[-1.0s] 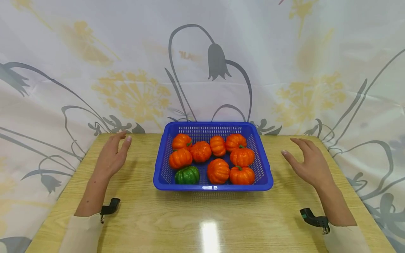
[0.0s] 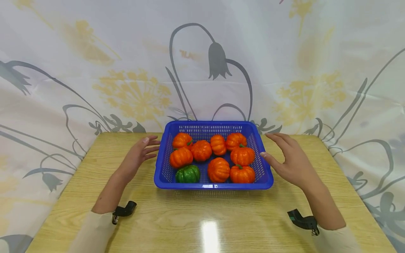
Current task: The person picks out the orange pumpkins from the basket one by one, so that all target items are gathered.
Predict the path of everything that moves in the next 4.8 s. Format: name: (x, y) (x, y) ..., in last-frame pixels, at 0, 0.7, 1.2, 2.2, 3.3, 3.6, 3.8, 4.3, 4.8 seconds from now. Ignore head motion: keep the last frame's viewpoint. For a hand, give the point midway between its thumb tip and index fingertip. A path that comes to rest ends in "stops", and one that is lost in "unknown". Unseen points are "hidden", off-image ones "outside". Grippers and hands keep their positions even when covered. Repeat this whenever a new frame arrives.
small orange pumpkin: (242, 156) (242, 156) (242, 156) (236, 154) (251, 139) (260, 135) (265, 134) (273, 131) (275, 133)
left hand: (155, 137) (166, 145) stops
right hand: (264, 146) (248, 146) (238, 150) (235, 153) (247, 138) (255, 132) (261, 130) (273, 131) (274, 131)

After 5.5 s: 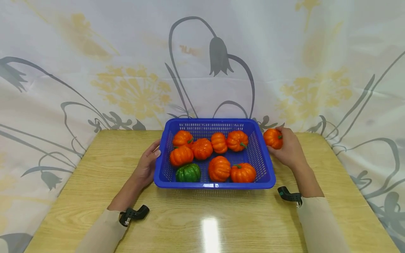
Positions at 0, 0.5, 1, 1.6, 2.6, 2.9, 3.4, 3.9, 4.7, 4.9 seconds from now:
small orange pumpkin: (243, 173) (243, 173) (243, 173) (243, 173) (243, 173) (241, 173) (241, 171) (246, 161) (262, 146) (268, 143)
right hand: (273, 138) (271, 139) (272, 138) (270, 133) (238, 169) (237, 170) (238, 171) (243, 161) (259, 146) (264, 142)

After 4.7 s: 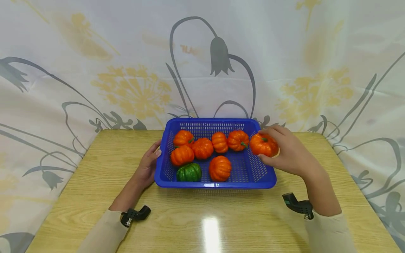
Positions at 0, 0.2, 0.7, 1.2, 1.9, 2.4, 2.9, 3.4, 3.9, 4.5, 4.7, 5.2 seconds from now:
small orange pumpkin: (263, 145) (268, 142) (281, 137) (296, 134) (295, 142) stops
right hand: (260, 146) (265, 142) (277, 136) (292, 133) (292, 140) (289, 140) (290, 138) (280, 131) (257, 139) (231, 154) (226, 158) (221, 165)

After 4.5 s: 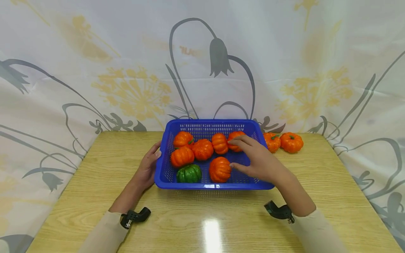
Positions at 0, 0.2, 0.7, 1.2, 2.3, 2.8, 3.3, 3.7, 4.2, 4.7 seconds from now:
small orange pumpkin: (220, 170) (220, 170) (220, 170) (221, 169) (237, 153) (253, 146) (268, 141) (280, 136) (297, 134) (307, 134)
right hand: (231, 155) (226, 159) (221, 166) (222, 167) (238, 153) (251, 144) (264, 139) (276, 134) (293, 132) (305, 131)

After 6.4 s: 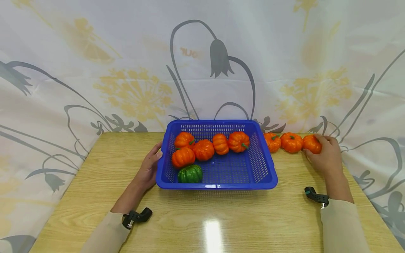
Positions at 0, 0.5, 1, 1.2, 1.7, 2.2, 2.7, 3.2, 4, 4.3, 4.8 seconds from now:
small orange pumpkin: (239, 142) (239, 142) (239, 142) (239, 142) (239, 142) (239, 142) (239, 142) (237, 143) (245, 140) (255, 140) (278, 143)
right hand: (310, 141) (312, 136) (295, 128) (284, 128) (255, 135) (245, 143) (239, 143) (236, 145) (243, 139) (253, 139) (277, 143)

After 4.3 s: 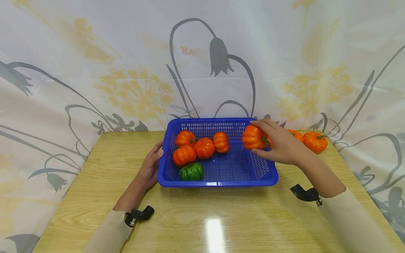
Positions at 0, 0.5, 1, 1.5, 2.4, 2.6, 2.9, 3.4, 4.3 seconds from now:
small orange pumpkin: (255, 138) (279, 141) (282, 156) (280, 161) stops
small orange pumpkin: (221, 142) (221, 142) (221, 142) (221, 142) (221, 142) (221, 142) (221, 142) (220, 142) (229, 139)
right hand: (253, 137) (277, 140) (280, 156) (275, 160) (267, 139) (254, 136) (234, 135) (217, 142) (225, 140)

